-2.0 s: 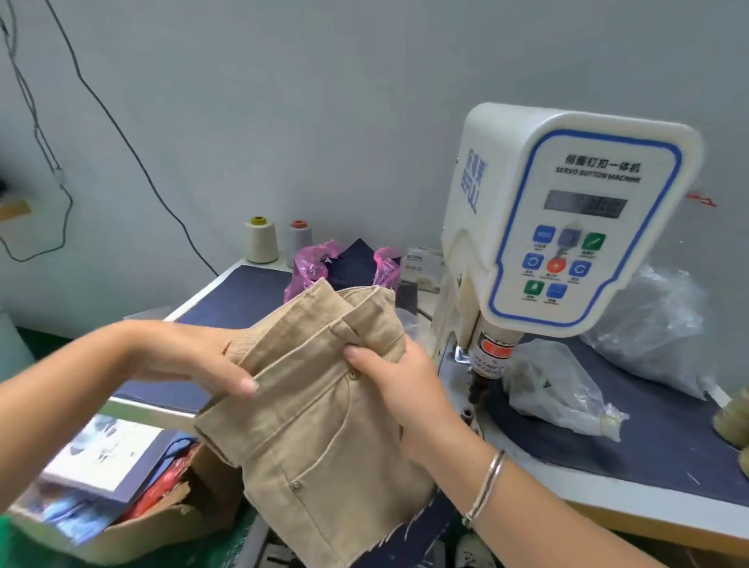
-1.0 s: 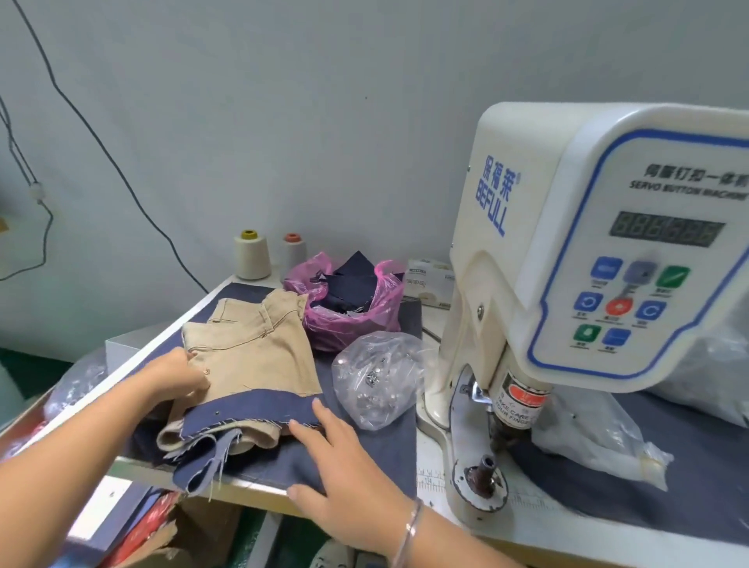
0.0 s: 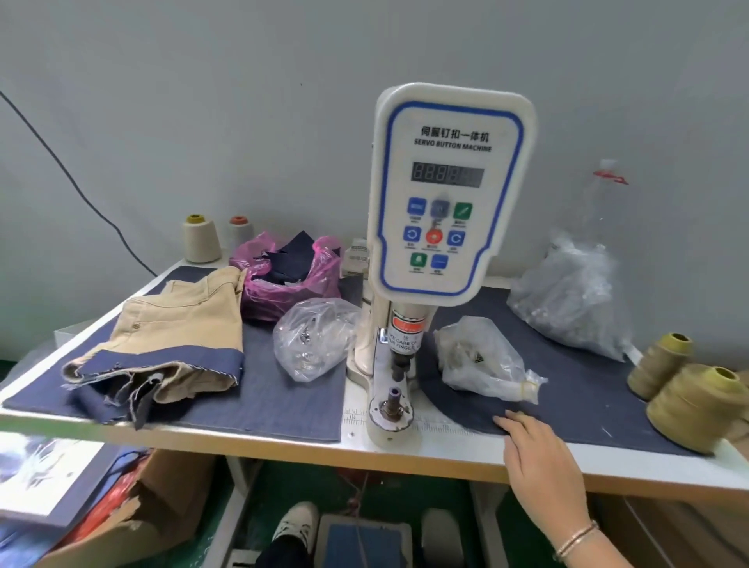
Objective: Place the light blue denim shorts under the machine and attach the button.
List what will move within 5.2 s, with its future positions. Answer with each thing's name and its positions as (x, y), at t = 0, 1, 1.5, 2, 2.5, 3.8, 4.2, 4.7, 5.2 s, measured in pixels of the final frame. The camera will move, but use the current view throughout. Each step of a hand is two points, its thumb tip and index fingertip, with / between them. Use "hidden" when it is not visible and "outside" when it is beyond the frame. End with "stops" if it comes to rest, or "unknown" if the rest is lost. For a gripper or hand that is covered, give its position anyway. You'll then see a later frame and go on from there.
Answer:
light blue denim shorts: hidden hidden hidden hidden hidden (149, 392) (140, 397) (131, 402) (131, 402)

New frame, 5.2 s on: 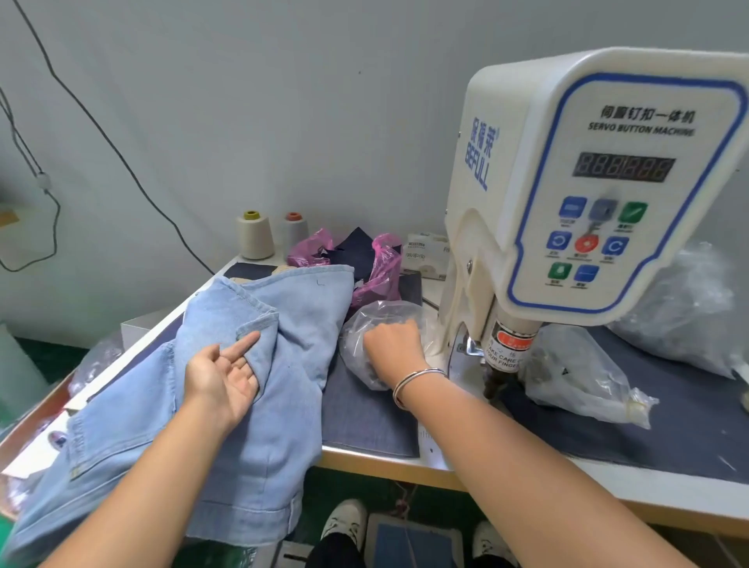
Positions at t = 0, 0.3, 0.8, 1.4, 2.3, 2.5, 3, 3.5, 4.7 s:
small metal button tack: hidden hidden hidden hidden hidden hidden (382, 387) (483, 417) (480, 402)
left hand: (222, 345)/(261, 335) (229, 342)/(269, 337) (334, 382)/(311, 350) (331, 380)/(311, 350) (331, 379)/(313, 352) (330, 378)/(311, 351) (332, 381)/(313, 353) (484, 419)/(489, 433) (481, 405)/(490, 404)
right hand: (384, 364)/(376, 355) (375, 356)/(370, 344) (365, 347)/(362, 342) (367, 345)/(368, 343) (370, 355)/(367, 353) (372, 351)/(370, 348) (379, 388)/(382, 394) (494, 426)/(482, 422) (520, 435)/(512, 422)

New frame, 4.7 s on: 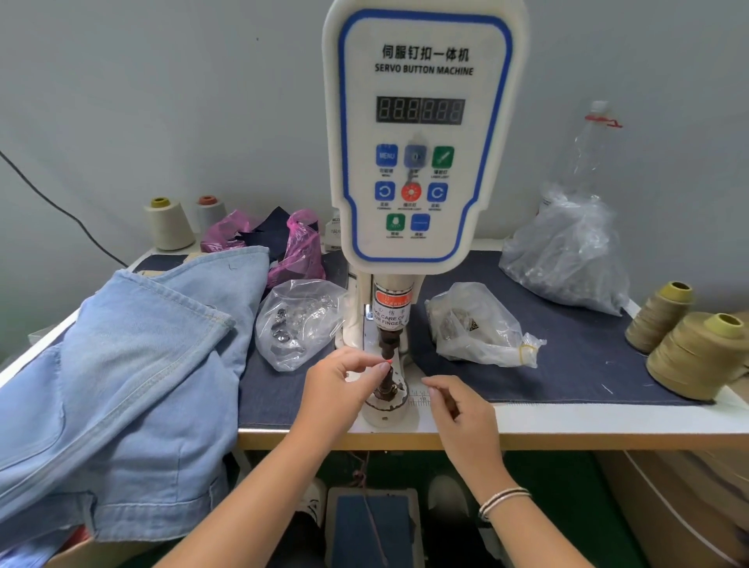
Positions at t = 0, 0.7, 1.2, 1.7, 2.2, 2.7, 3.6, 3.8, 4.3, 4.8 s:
small metal button cap: hidden hidden hidden hidden hidden hidden (467, 310) (403, 365) (388, 358) (388, 356)
left hand: (385, 366)/(391, 365) (343, 346)/(362, 344) (330, 359)/(331, 343) stops
right hand: (428, 390)/(420, 379) (431, 378)/(422, 365) (464, 318)/(466, 313) (469, 321)/(466, 321) (464, 319)/(467, 321) (469, 326)/(466, 327) (462, 308)/(463, 318) (407, 361)/(401, 374) (386, 355)/(373, 364) (390, 351)/(376, 359)

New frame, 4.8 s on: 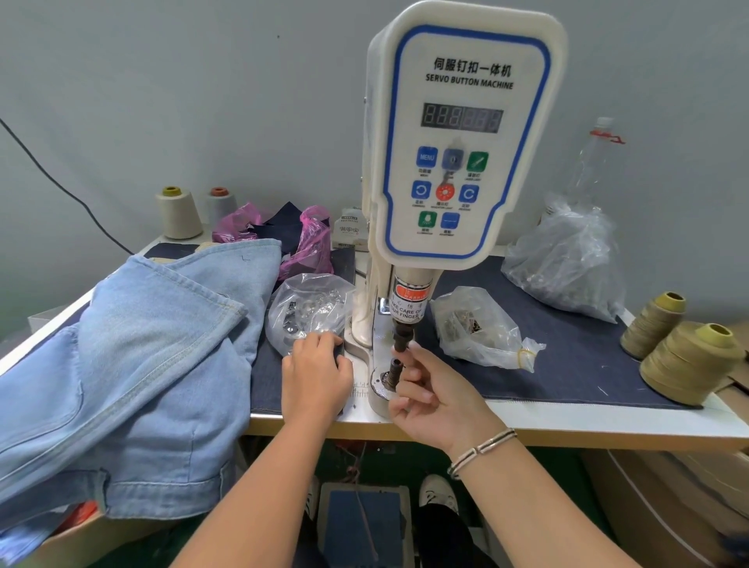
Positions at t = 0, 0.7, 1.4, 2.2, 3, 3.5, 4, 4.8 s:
light blue denim shorts: (135, 381) (135, 381) (152, 351) (172, 290) (219, 387) (219, 401) (208, 398) (361, 419)
left hand: (339, 353)/(337, 340) (263, 337)/(263, 311) (127, 211)/(140, 208) (7, 120)/(56, 110) (113, 285)/(105, 249) (224, 305)/(225, 320) (148, 270)/(157, 269) (326, 337)/(365, 325)
right hand: (402, 345)/(388, 351) (405, 391)/(380, 395) (327, 430)/(313, 435) (287, 319)/(262, 318) (270, 457)/(290, 460) (296, 498)/(286, 479) (297, 498)/(292, 491) (390, 263)/(372, 261)

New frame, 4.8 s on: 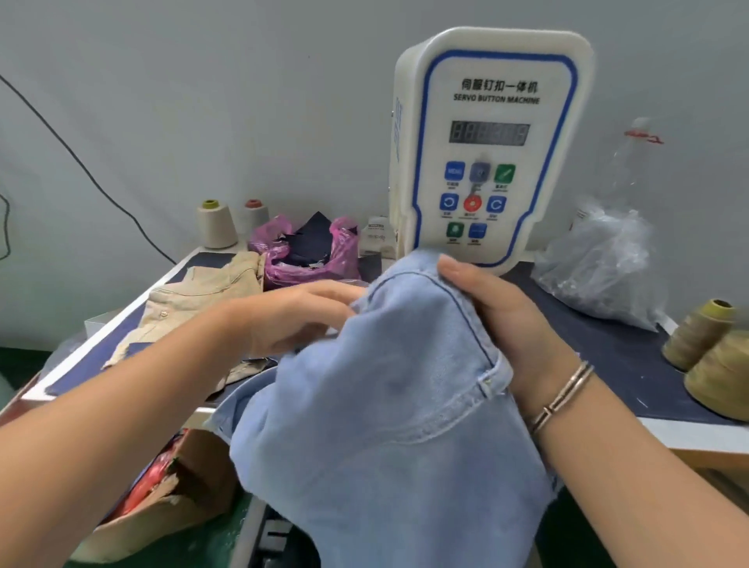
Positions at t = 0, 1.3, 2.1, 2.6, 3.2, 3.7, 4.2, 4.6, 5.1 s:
light blue denim shorts: (392, 422) (355, 433) (382, 435) (375, 454) (367, 422) (364, 423) (357, 435) (359, 455) (356, 465)
left hand: (356, 343)/(394, 332) (388, 367)/(378, 359) (338, 344)/(356, 333) (380, 413)/(388, 393) (354, 358)/(360, 350) (352, 324)/(364, 329) (345, 387)/(363, 375) (355, 383)/(361, 392) (354, 381)/(354, 403)
right hand: (418, 273)/(401, 271) (431, 425)/(400, 399) (476, 380)/(446, 367) (473, 394)/(451, 399) (461, 348)/(450, 344) (443, 328)/(430, 336) (456, 378)/(439, 383) (451, 392)/(425, 401) (448, 417)/(439, 428)

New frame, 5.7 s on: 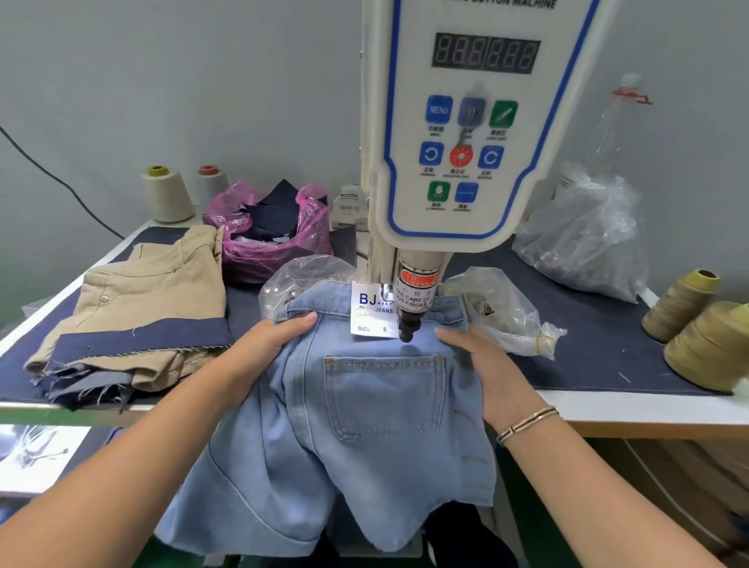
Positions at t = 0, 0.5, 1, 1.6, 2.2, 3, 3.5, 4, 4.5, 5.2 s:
light blue denim shorts: (339, 422) (337, 419) (329, 420) (324, 421) (324, 418) (323, 422) (324, 421) (323, 426) (317, 437) (325, 430)
small metal button cap: hidden hidden hidden hidden hidden hidden (403, 352) (403, 352) (410, 371) (411, 369)
left hand: (319, 319)/(328, 335) (310, 309)/(293, 341) (308, 316)/(305, 307) (305, 315)/(301, 301) (303, 314)/(300, 302) (303, 314)/(301, 302) (303, 315)/(302, 300) (309, 332)/(312, 325) (314, 328)/(290, 342) (305, 335)/(274, 344)
right hand: (432, 331)/(418, 323) (418, 327)/(424, 299) (421, 329)/(423, 299) (417, 328)/(417, 302) (416, 328)/(412, 308) (428, 318)/(425, 308) (428, 319)/(426, 307) (436, 313)/(422, 318) (519, 309)/(514, 336) (487, 304)/(485, 309)

